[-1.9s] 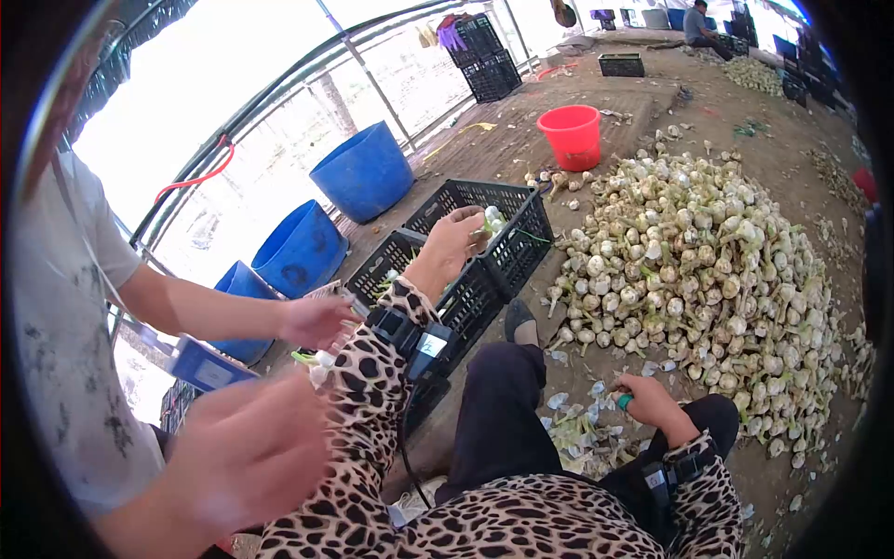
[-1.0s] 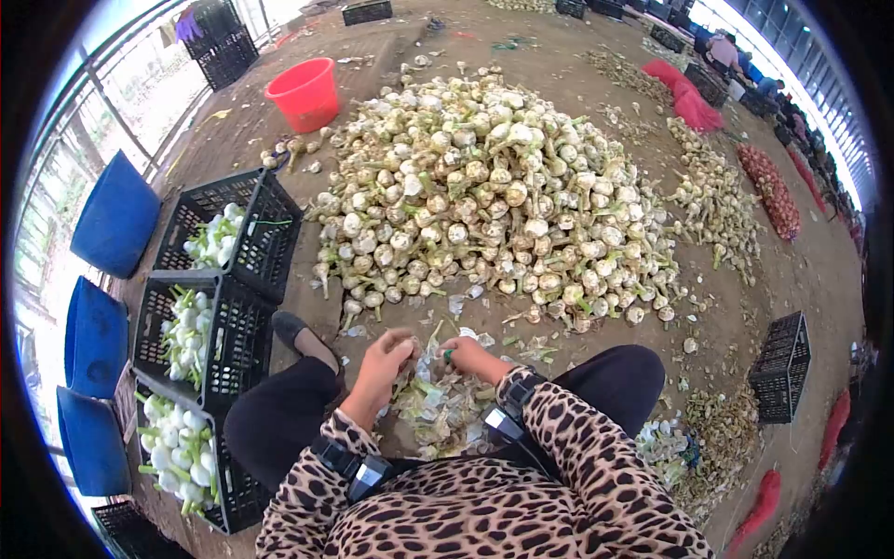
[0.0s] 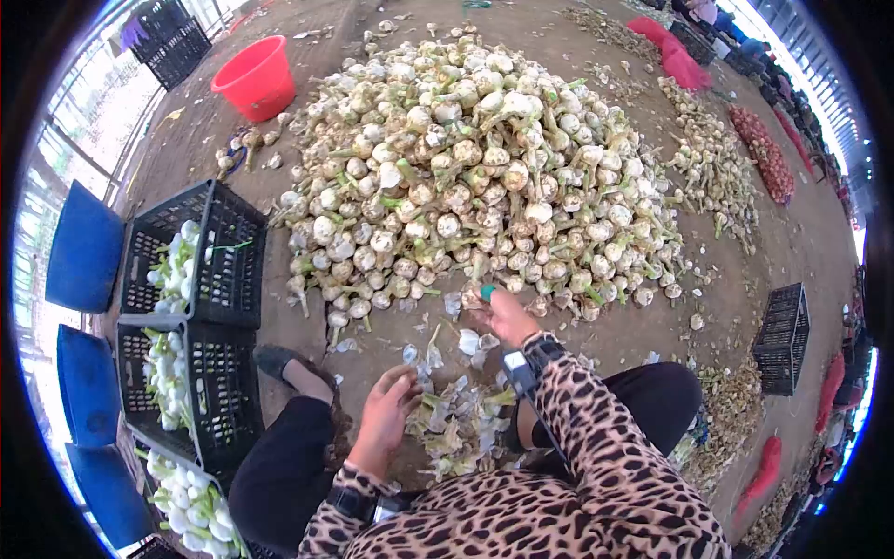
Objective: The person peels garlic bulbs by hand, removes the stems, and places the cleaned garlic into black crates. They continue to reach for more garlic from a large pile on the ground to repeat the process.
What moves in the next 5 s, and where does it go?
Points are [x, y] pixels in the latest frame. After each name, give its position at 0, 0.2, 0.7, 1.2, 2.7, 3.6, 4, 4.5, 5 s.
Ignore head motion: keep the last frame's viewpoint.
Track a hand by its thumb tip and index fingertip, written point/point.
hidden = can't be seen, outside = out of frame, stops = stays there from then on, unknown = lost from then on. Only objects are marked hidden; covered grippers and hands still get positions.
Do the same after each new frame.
garlic bulb with green stem: [474, 296] [430, 323] [431, 424] [427, 428] [422, 416] [411, 427] [415, 423] [398, 416] [412, 423]
small peeling knife: hidden [430, 364] hidden hidden hidden [425, 398] [442, 391] [417, 398] [419, 385]
left hand: [403, 380]/[406, 369] [415, 384]/[420, 367] [426, 452]/[412, 398] [441, 453]/[418, 409] [403, 415]/[419, 390] [401, 413]/[419, 406] [430, 440]/[418, 403] [420, 425]/[397, 390] [421, 440]/[402, 395]
right hand: [479, 290]/[475, 286] [443, 324]/[437, 308] [454, 436]/[455, 402] [437, 422]/[448, 410] [449, 423]/[448, 390] [449, 423]/[440, 415] [466, 404]/[451, 382] [434, 429]/[423, 417] [446, 390]/[442, 383]

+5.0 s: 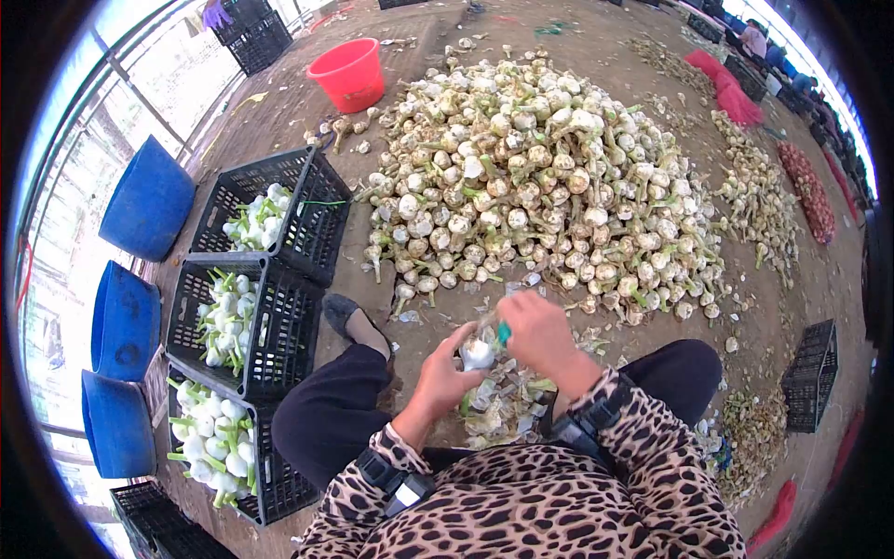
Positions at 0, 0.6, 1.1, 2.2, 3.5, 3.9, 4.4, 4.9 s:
garlic bulb with green stem: [478, 352] [459, 348] [460, 346] hidden hidden hidden hidden hidden
small peeling knife: [490, 316] [480, 331] hidden hidden hidden hidden hidden hidden
left hand: [482, 371]/[472, 329] [466, 362]/[450, 311] [460, 363]/[442, 312] [406, 252]/[406, 218] [399, 260]/[434, 248] [582, 422]/[575, 399] [576, 426]/[582, 404] [503, 366]/[498, 335]
right hand: [512, 324]/[511, 316] [489, 349]/[486, 339] [493, 343]/[484, 327] [401, 446]/[390, 409] [451, 389]/[423, 365] [506, 229]/[503, 214] [513, 214]/[490, 209] [511, 334]/[508, 328]

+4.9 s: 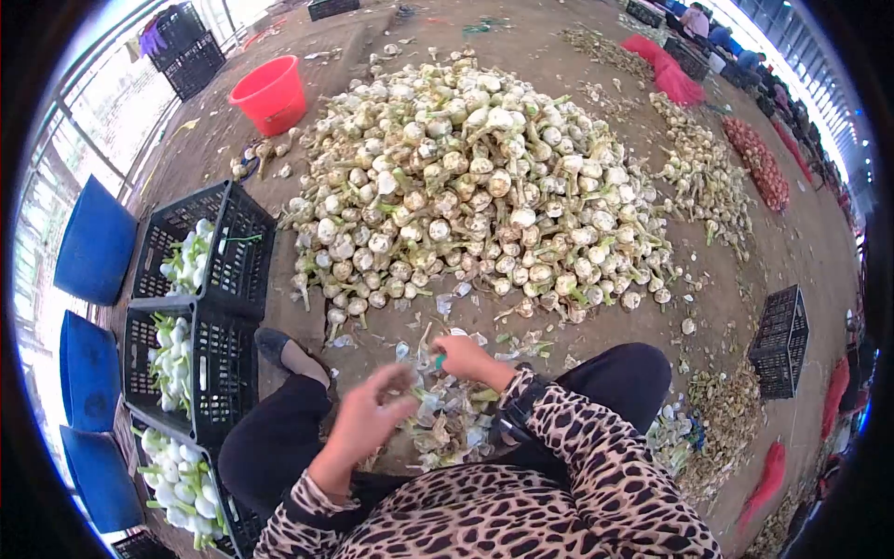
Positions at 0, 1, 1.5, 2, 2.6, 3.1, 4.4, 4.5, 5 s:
garlic bulb with green stem: hidden [390, 302] [405, 393] [403, 382] [387, 371] [387, 376] [388, 376] [387, 378] [392, 383]
small peeling knife: hidden hidden hidden hidden hidden hidden [405, 353] [405, 353] [432, 348]
left hand: [412, 400]/[406, 367] [373, 333]/[379, 322] [416, 408]/[392, 370] [414, 406]/[386, 363] [400, 392]/[373, 354] [395, 393]/[376, 361] [384, 388]/[392, 353] [384, 388]/[391, 355] [382, 388]/[389, 366]
right hand: [437, 355]/[433, 348] [400, 294]/[394, 289] [413, 389]/[417, 378] [417, 386]/[421, 374] [402, 376]/[403, 370] [418, 364]/[418, 347] [424, 383]/[410, 365] [428, 385]/[410, 368] [440, 360]/[434, 342]

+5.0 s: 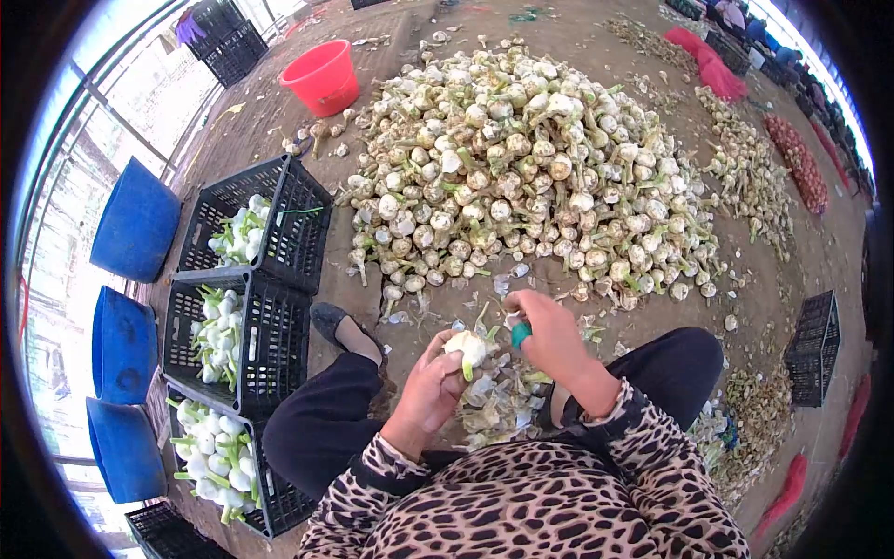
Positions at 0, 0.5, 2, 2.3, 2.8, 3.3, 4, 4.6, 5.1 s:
garlic bulb with green stem: [467, 349] [466, 346] [476, 360] [466, 351] [457, 345] [340, 322] hidden hidden hidden
garlic bulb with green stem: hidden hidden hidden hidden hidden hidden [583, 288] [466, 312] [467, 342]
small peeling knife: [508, 316] [486, 321] [491, 318] [492, 317] [494, 315] hidden hidden hidden hidden
left hand: [458, 354]/[463, 334] [457, 354]/[460, 330] [482, 370]/[472, 341] [474, 366]/[455, 328] [473, 363]/[437, 314] [322, 330]/[337, 316] [436, 312]/[440, 305] [465, 329]/[462, 309] [477, 364]/[453, 331]
right hand: [515, 328]/[511, 310] [501, 348]/[499, 331] [509, 337]/[504, 323] [501, 345]/[492, 319] [509, 329]/[503, 310] [488, 356]/[473, 346] [577, 295]/[578, 279] [471, 321]/[462, 298] [468, 337]/[477, 336]

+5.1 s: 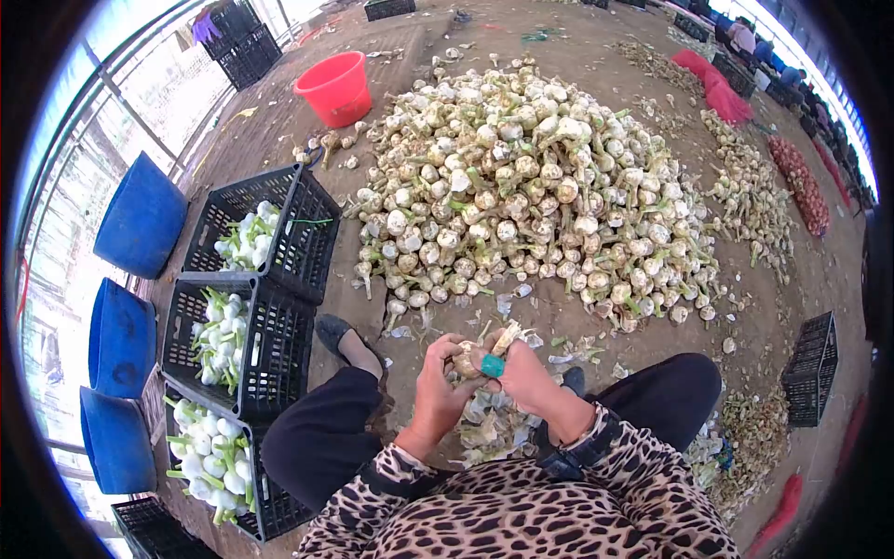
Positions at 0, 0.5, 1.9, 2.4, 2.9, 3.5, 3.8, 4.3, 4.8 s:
small peeling knife: hidden hidden hidden hidden [491, 337] [493, 338] [497, 337] [498, 338] [516, 336]
left hand: [480, 381]/[459, 348] [488, 378]/[462, 342] [454, 354]/[469, 336] [469, 370]/[478, 347] [474, 369]/[469, 342] [478, 373]/[470, 350] [479, 379]/[476, 356] [479, 373]/[475, 350] [484, 388]/[482, 354]
right hand: [474, 355]/[482, 354] [492, 362]/[492, 347] [493, 361]/[490, 340] [521, 325]/[530, 317] [504, 364]/[495, 347] [502, 366]/[498, 350] [510, 362]/[501, 346] [509, 371]/[502, 356] [522, 351]/[517, 334]

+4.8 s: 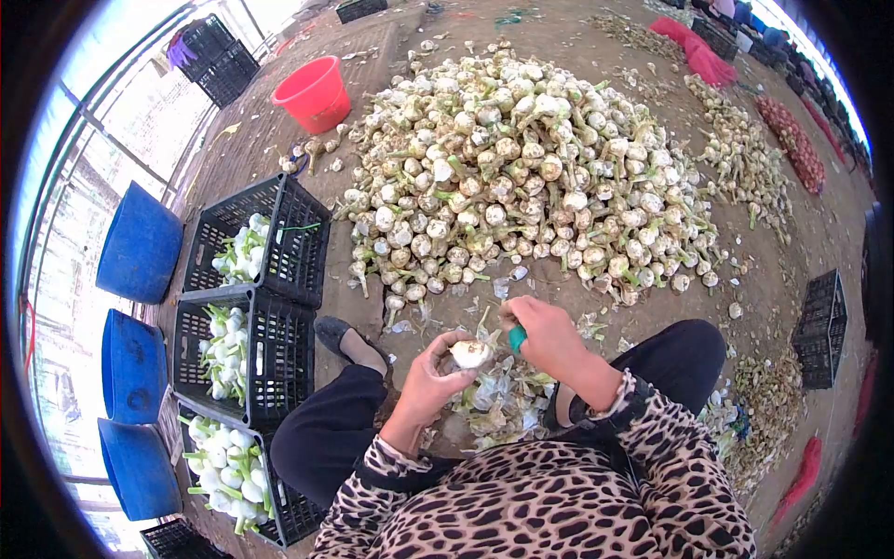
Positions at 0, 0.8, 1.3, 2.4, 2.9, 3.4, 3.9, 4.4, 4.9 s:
garlic bulb with green stem: [469, 354] [483, 358] [443, 338] [452, 342] [438, 346] [206, 226] hidden hidden hidden
garlic bulb with brown skin: hidden hidden hidden hidden hidden hidden hidden [479, 160] [483, 333]
small peeling knife: [504, 319] [497, 314] [475, 346] hidden hidden hidden hidden hidden hidden
left hand: [476, 374]/[472, 340] [479, 380]/[470, 333] [427, 335]/[448, 324] [439, 346]/[448, 324] [449, 347]/[454, 330] [276, 283]/[290, 274] [434, 323]/[437, 317] [431, 320]/[438, 311] [319, 241]/[312, 234]
right hand: [512, 334]/[504, 316] [515, 328]/[508, 314] [476, 346]/[479, 334] [508, 321]/[503, 305] [485, 336]/[476, 322] [482, 373]/[471, 364] [498, 220]/[491, 200] [483, 169]/[478, 157] [495, 314]/[491, 302]

